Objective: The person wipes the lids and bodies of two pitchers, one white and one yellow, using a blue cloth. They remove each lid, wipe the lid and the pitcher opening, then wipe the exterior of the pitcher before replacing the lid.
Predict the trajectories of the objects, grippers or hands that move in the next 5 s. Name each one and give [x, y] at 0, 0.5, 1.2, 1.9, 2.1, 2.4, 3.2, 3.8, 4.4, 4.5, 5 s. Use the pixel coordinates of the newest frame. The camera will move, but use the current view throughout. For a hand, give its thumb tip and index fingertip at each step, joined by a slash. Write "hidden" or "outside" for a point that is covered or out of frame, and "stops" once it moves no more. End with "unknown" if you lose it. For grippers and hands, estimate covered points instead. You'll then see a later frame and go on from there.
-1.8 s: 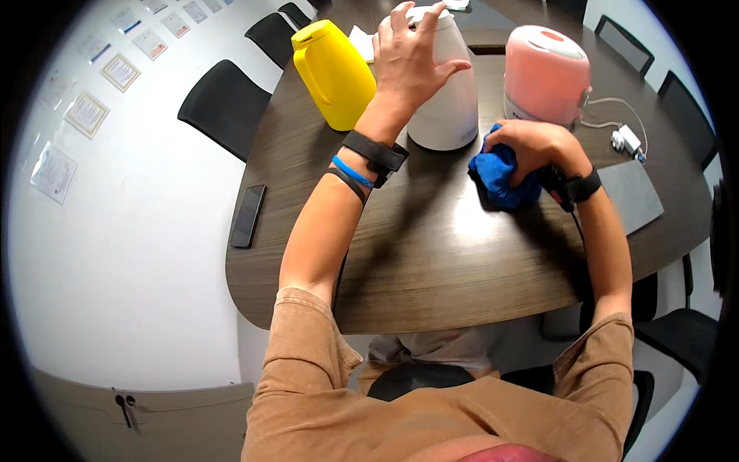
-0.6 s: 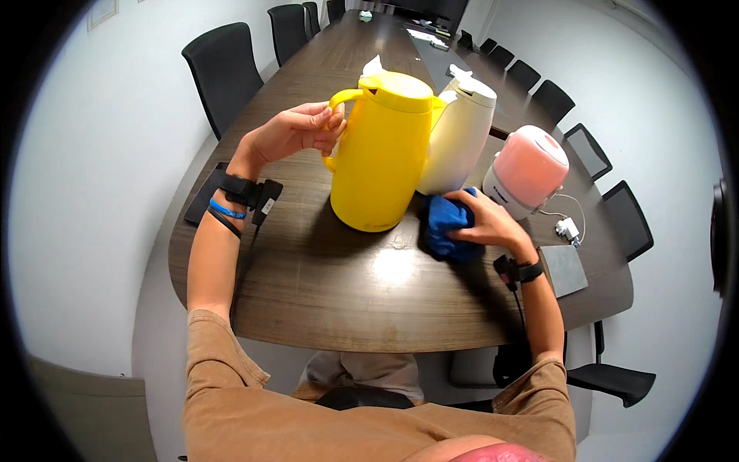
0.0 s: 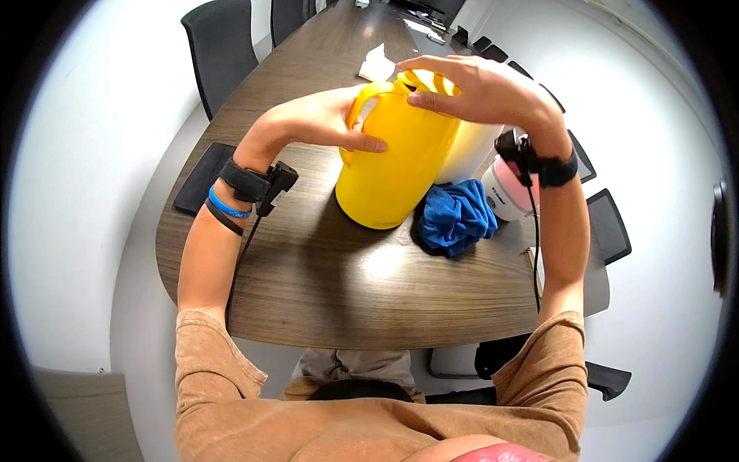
yellow pitcher: [395, 156] [396, 159] [397, 157] [397, 159] [397, 160] [399, 157] [360, 138] [385, 140] stops
yellow lid with black stopper: [428, 82] [435, 92] [440, 87] [439, 82] [470, 89] [503, 160] [425, 223] [424, 226] [417, 211] [416, 205] [433, 207]
blue cloth: [455, 216] [455, 216] [455, 216] [455, 216] [455, 216] [455, 216] [455, 216] [469, 231] [461, 228] [457, 226] [464, 233]
left hand: [388, 152]/[385, 114] [372, 153]/[376, 120] [374, 152]/[381, 110] [374, 156]/[379, 108] [374, 155]/[378, 110] [369, 151]/[377, 122] [329, 120]/[326, 86] [408, 254]/[410, 192] [406, 228]/[408, 188] [406, 224]/[409, 183] [422, 226]/[434, 180]
right hand: [409, 98]/[404, 67] [470, 135]/[418, 88] [452, 96]/[409, 52] [455, 108]/[409, 61] [482, 101]/[461, 53] [518, 167]/[508, 128] [434, 249]/[447, 222] [451, 227]/[448, 203] [440, 221]/[441, 200] [437, 219]/[439, 198] [434, 221]/[432, 195]

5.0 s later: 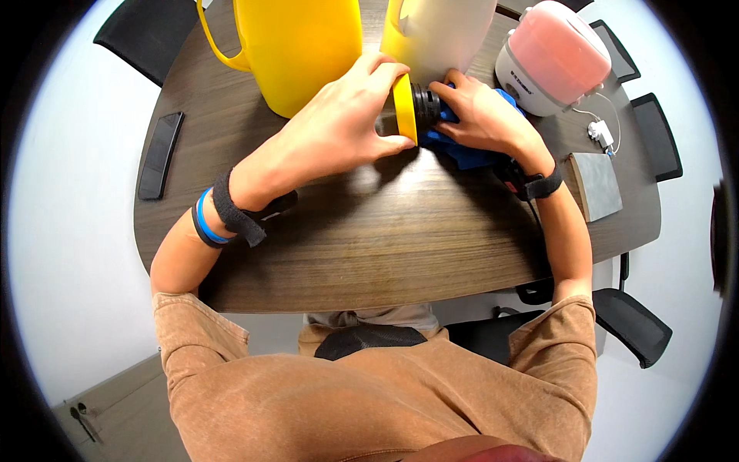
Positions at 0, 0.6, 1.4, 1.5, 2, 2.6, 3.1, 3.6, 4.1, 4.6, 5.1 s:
yellow lid with black stopper: [412, 110] [396, 103] [397, 129] [396, 130] [395, 141] [396, 140] [397, 129] [399, 130] [404, 140] [402, 133] [400, 142]
blue cloth: [471, 141] [466, 143] [457, 140] [459, 143] [455, 148] [457, 150] [461, 151] [462, 151] [461, 154] [462, 156] [464, 160]
left hand: [405, 137]/[409, 71] [389, 132]/[395, 68] [400, 164]/[404, 94] [399, 170]/[407, 92] [395, 176]/[400, 105] [393, 176]/[396, 101] [390, 171]/[404, 94] [391, 175]/[406, 98] [398, 160]/[403, 107] [393, 157]/[384, 122] [396, 163]/[408, 102]
right hand: [437, 123]/[428, 89] [441, 133]/[435, 105] [426, 117]/[418, 92] [433, 120]/[417, 100] [429, 123]/[412, 103] [426, 133]/[410, 101] [429, 125]/[414, 101] [424, 115]/[416, 91] [424, 123]/[415, 100] [424, 127]/[416, 103] [424, 130]/[414, 108]

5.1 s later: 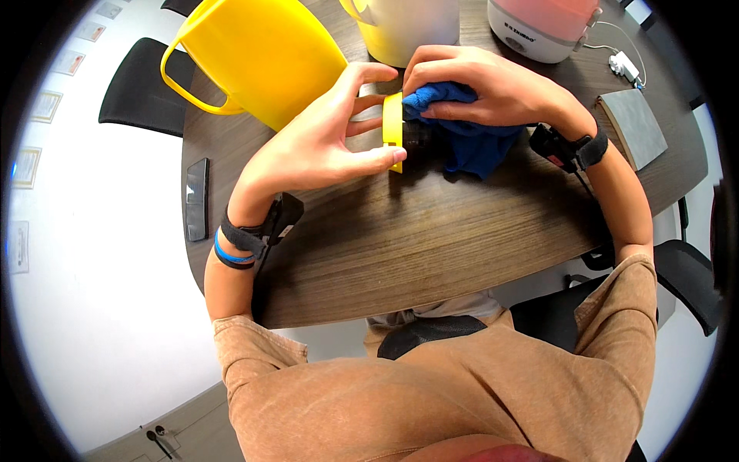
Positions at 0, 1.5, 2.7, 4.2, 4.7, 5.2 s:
right hand: [430, 111]/[412, 91] [424, 112]/[414, 88] [426, 111]/[414, 92] [440, 122]/[425, 91] [435, 119]/[425, 92] [430, 113]/[424, 98]

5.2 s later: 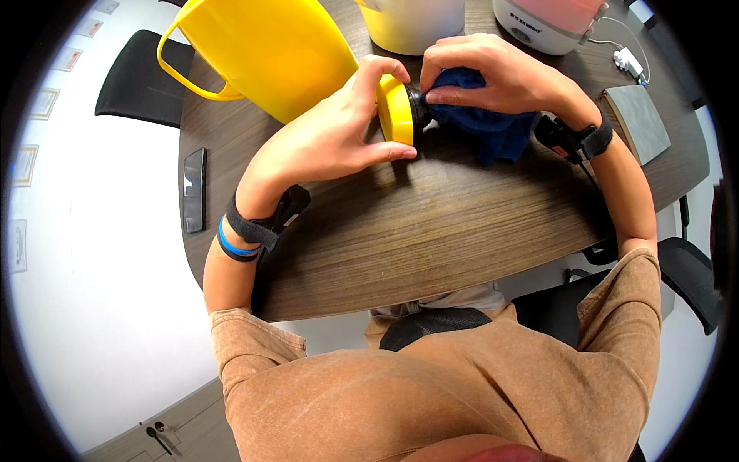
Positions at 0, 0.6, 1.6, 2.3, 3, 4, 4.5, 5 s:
yellow lid with black stopper: [401, 111] [400, 111] [400, 111] [402, 112] [394, 112] [397, 116] [394, 121] [387, 118]
left hand: [411, 153]/[402, 75] [410, 154]/[400, 75] [410, 154]/[403, 74] [408, 154]/[402, 76] [385, 147]/[393, 88] [393, 154]/[396, 88] [382, 165]/[386, 102] [375, 155]/[354, 109]
right hand: [435, 100]/[429, 84] [437, 107]/[430, 86] [437, 96]/[429, 81] [441, 101]/[430, 85] [433, 91]/[428, 71] [434, 104]/[421, 85] [440, 109]/[423, 89] [443, 131]/[429, 107]

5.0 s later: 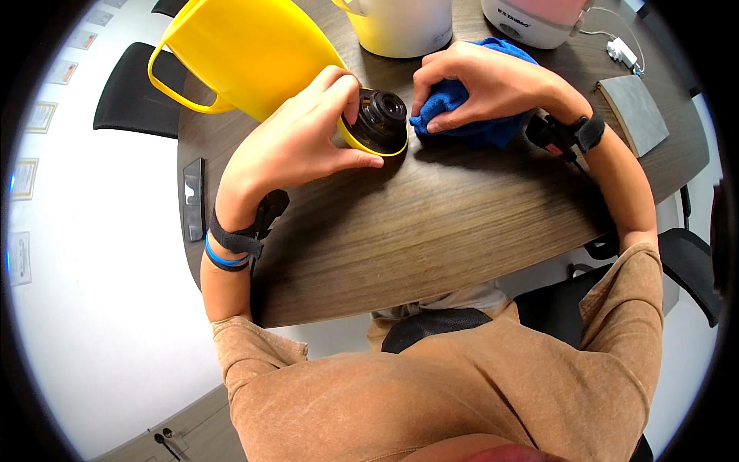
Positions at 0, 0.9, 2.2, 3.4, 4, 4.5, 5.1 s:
blue cloth: [472, 113] [472, 113] [462, 99] [457, 86] [499, 102] [484, 108] [486, 109]
left hand: [367, 159]/[343, 114] [384, 145]/[353, 95] [373, 145]/[366, 89] [377, 136]/[371, 82] stops
right hand: [433, 131]/[419, 108] [423, 107]/[416, 87] [433, 123]/[411, 91] [423, 48]/[422, 39] [456, 82]/[430, 62] [421, 92]/[421, 73] [432, 101]/[410, 87]

